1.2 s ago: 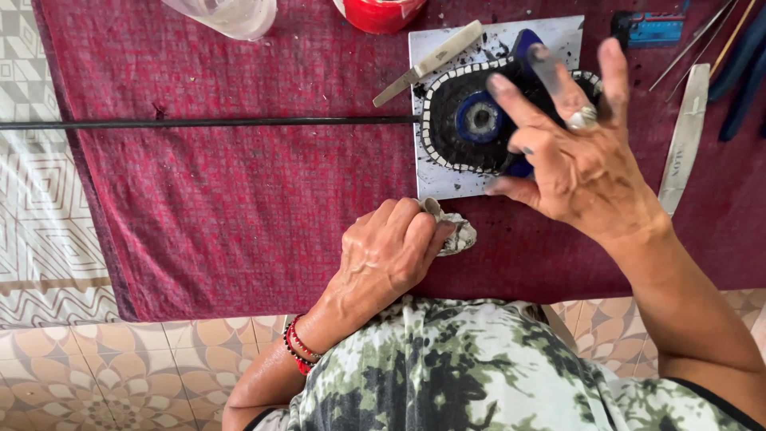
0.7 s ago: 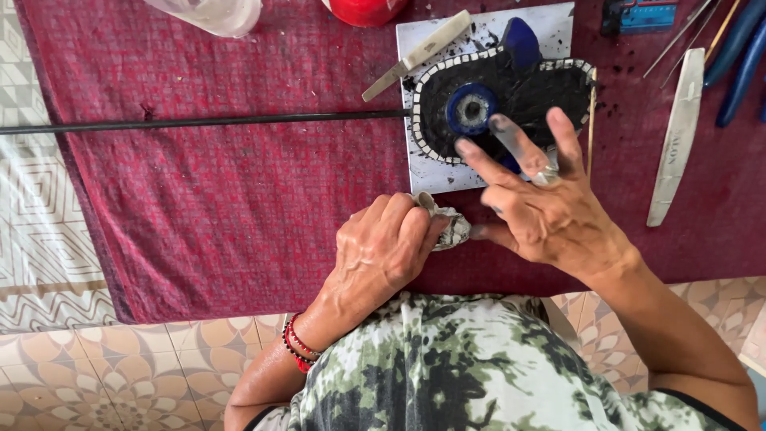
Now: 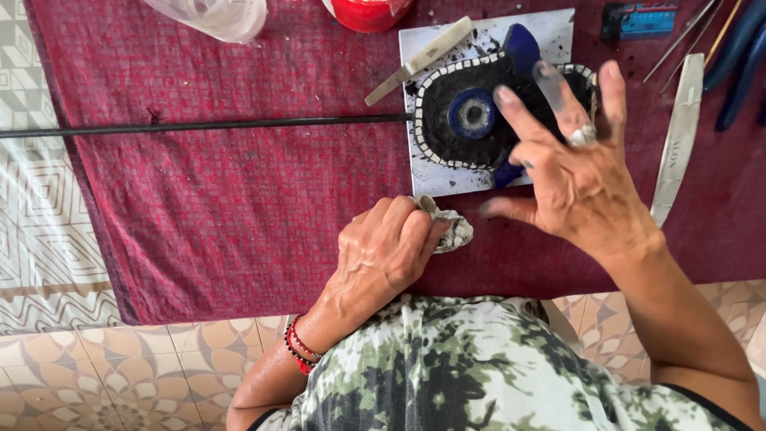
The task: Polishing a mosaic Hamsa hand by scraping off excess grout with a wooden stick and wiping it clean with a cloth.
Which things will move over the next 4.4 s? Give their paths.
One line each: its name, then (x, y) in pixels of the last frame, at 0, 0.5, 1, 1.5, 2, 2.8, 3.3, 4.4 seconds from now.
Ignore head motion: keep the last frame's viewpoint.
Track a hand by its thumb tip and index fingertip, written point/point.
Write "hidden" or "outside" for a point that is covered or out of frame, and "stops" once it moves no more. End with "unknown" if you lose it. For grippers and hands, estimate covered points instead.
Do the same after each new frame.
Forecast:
crumpled stained white cloth: (445, 229) (448, 229) (451, 228) (441, 220) (413, 197) (412, 198) (415, 197) (418, 203)
left hand: (448, 217)/(413, 239) (445, 216)/(415, 237) (447, 216)/(416, 237) (430, 197)/(424, 184) (443, 197)/(440, 146) stops
right hand: (479, 214)/(515, 150) (461, 232)/(481, 197) (487, 196)/(520, 143) (482, 201)/(487, 170) (464, 179)/(475, 155) (507, 175)/(514, 152) (505, 204)/(503, 178) (516, 214)/(515, 196)

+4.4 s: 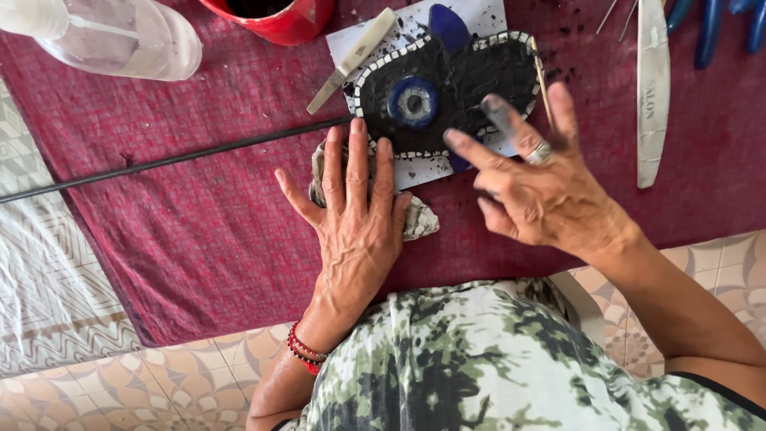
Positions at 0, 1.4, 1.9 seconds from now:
right hand: (476, 194)/(475, 176) (451, 192)/(478, 111) (456, 193)/(493, 103)

